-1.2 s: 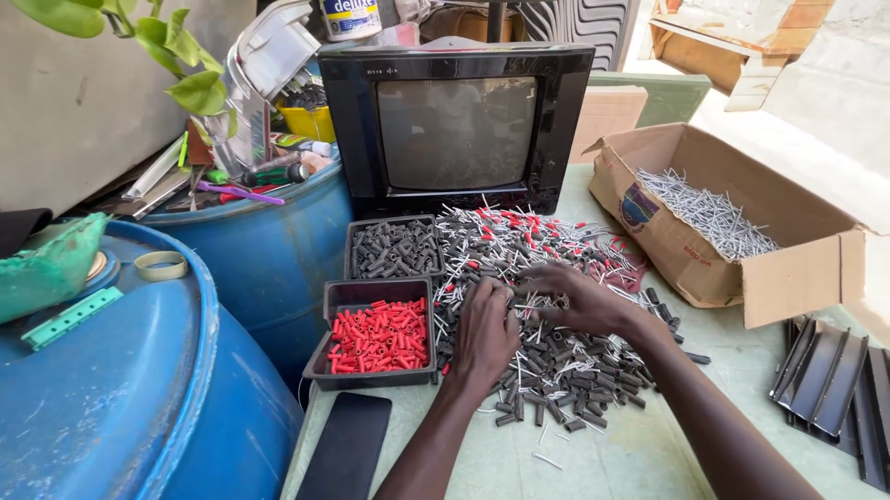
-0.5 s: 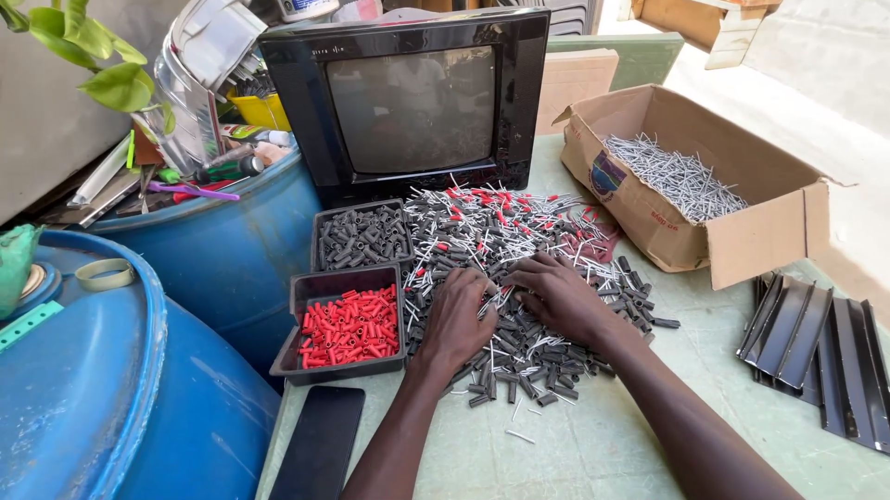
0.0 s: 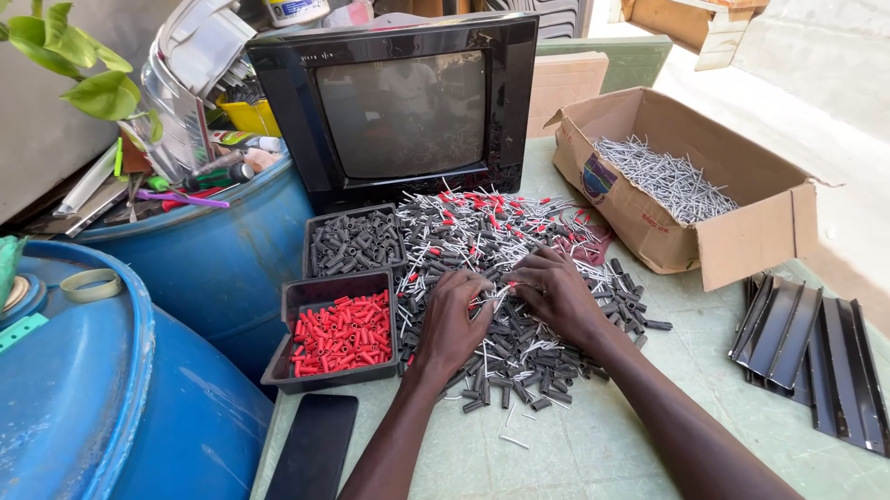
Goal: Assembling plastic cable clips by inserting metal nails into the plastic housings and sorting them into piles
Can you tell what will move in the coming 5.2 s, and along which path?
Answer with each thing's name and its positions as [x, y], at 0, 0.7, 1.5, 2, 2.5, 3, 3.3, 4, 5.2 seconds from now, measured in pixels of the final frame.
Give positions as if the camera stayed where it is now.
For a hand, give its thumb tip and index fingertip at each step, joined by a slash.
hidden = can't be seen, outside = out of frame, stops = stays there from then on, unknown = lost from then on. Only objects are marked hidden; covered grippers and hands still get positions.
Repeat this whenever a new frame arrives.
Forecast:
handful of red plastic clip housings: [512, 285] [496, 291] [480, 298] [523, 263] [496, 298] [524, 286] [543, 278] [553, 281] [539, 285]
left hand: [490, 307]/[493, 294] [457, 276]/[469, 262] [464, 312]/[469, 307] [481, 308]/[481, 306] [480, 314]/[486, 308] [481, 317]/[485, 312] [477, 306]/[480, 299] [454, 315]/[458, 312] [463, 300]/[475, 300]
right hand: [511, 290]/[507, 289] [546, 249]/[537, 242] [493, 300]/[490, 298] [529, 261]/[522, 264] [502, 299]/[508, 305] [509, 285]/[504, 286] [526, 262]/[528, 275] [540, 239]/[525, 261] [515, 256]/[510, 266]

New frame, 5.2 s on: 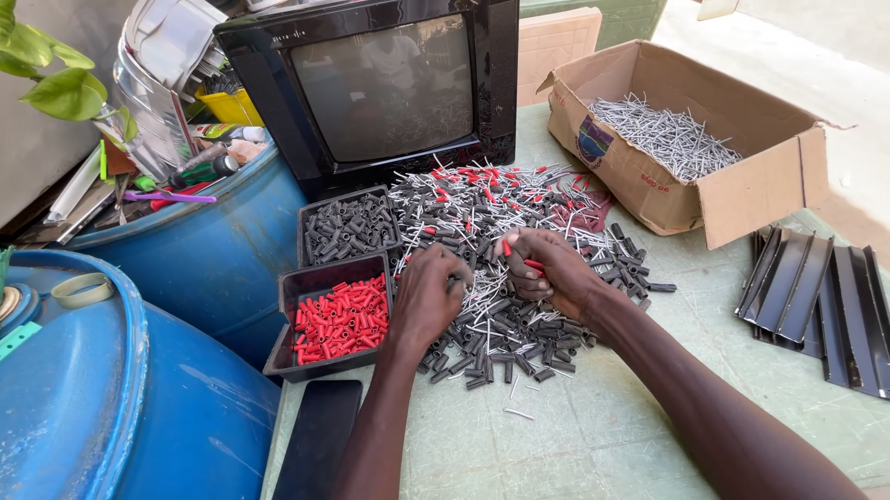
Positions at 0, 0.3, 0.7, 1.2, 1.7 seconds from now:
left hand: [458, 284]/[470, 283] [458, 301]/[470, 288] [464, 308]/[470, 304] [471, 278]/[474, 275] [411, 259]/[408, 223]
right hand: [506, 235]/[501, 246] [506, 233]/[500, 256] [501, 237]/[497, 260] [490, 258]/[488, 263] [519, 228]/[506, 237]

